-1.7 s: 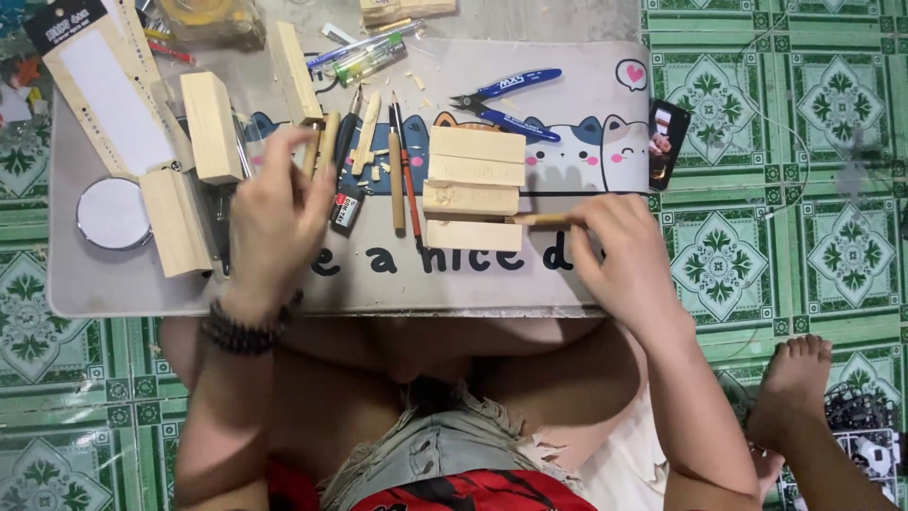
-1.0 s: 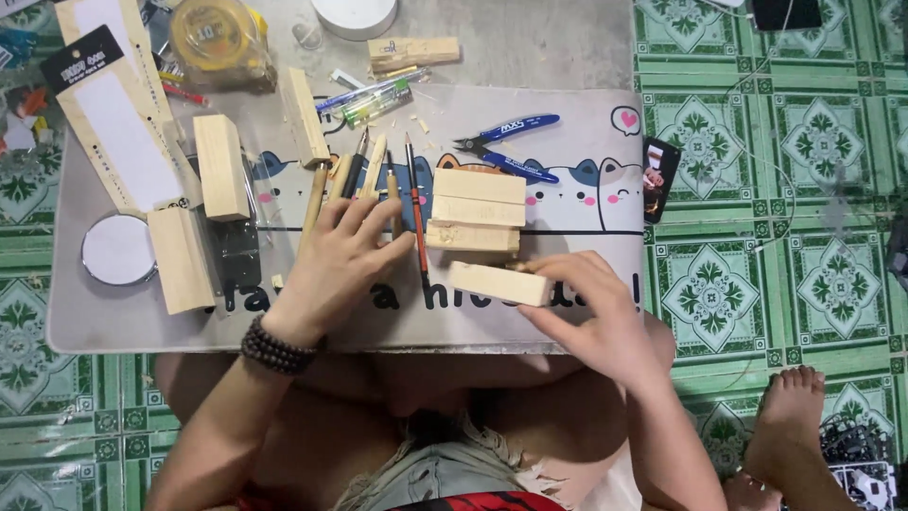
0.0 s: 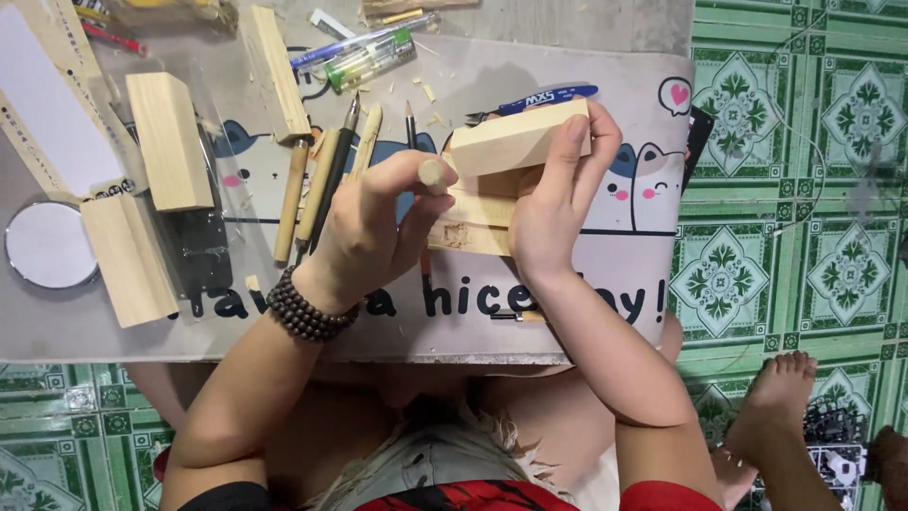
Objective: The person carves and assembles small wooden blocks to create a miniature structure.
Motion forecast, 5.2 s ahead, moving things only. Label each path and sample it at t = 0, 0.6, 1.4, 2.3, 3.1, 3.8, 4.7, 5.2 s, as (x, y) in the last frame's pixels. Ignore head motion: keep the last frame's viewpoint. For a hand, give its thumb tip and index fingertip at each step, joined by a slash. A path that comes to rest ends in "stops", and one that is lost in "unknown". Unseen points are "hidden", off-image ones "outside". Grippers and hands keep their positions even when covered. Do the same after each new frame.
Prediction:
plain wooden block with a notch: (518, 138) (522, 141) (616, 95) (604, 165) (517, 138) (584, 137) (624, 142) (679, 160)
thick wooden-handled chisel: (431, 177) (438, 170) (447, 166) (457, 178) stops
left hand: (448, 190)/(433, 163) (453, 195)/(446, 164) (450, 195)/(446, 164) (447, 200)/(450, 177) (443, 200)/(455, 170) (448, 203)/(455, 190) (446, 199)/(455, 176) (449, 201)/(452, 185)
right hand: (589, 131)/(585, 105) (592, 132)/(587, 107) (625, 93)/(727, 33) (547, 169)/(824, 142) (448, 202)/(520, 42) (489, 190)/(513, 158) (514, 200)/(536, 174) (593, 185)/(826, 85)

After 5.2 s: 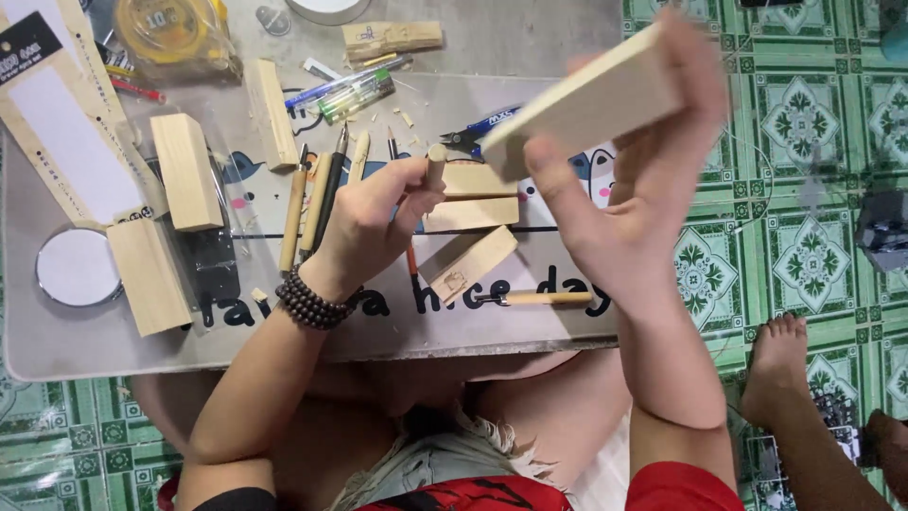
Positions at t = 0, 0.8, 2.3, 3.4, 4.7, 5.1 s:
plain wooden block with a notch: (589, 99) (467, 326) (507, 249) (435, 316) stops
thick wooden-handled chisel: (436, 168) (416, 155) (441, 159) (438, 151) stops
wooden block with carved square mark: (472, 263) (472, 263) (465, 236) (436, 242) (469, 230) (472, 231)
left hand: (432, 191)/(433, 174) (423, 169)/(422, 158) (439, 192)/(440, 174) (439, 186)/(437, 172) stops
right hand: (541, 147)/(671, 34) (458, 346)/(433, 308) (490, 258)/(505, 219) (436, 283)/(444, 238) (481, 250)/(490, 218) (480, 249)/(486, 218)

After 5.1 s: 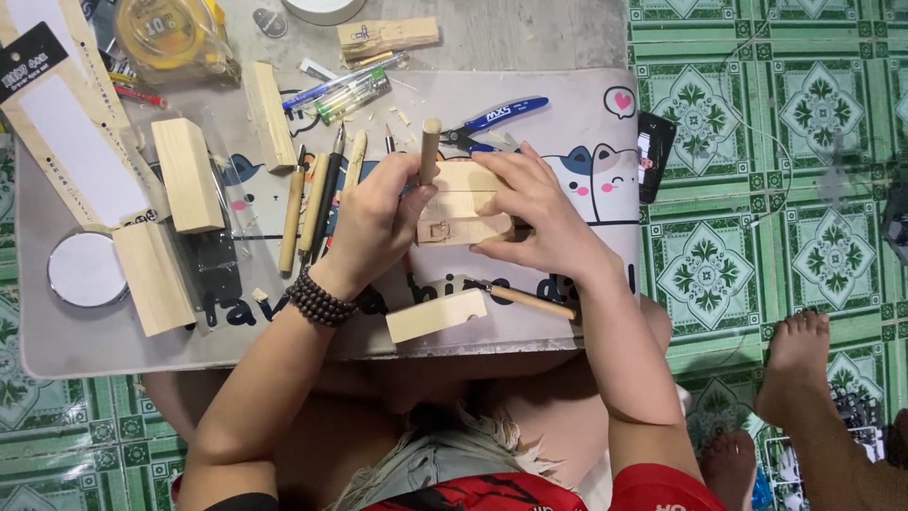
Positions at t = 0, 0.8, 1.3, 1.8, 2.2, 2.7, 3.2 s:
thick wooden-handled chisel: (428, 152) (367, 118) stops
left hand: (431, 183)/(432, 172) (445, 251)/(437, 177) (440, 257)/(432, 198) (443, 255)/(440, 196) (443, 249)/(437, 186) (444, 251)/(432, 198) (447, 251)/(431, 200)
right hand: (475, 247)/(481, 217) (470, 249)/(481, 208) (494, 214)/(499, 211) (474, 253)/(498, 215) (474, 251)/(489, 214) stops

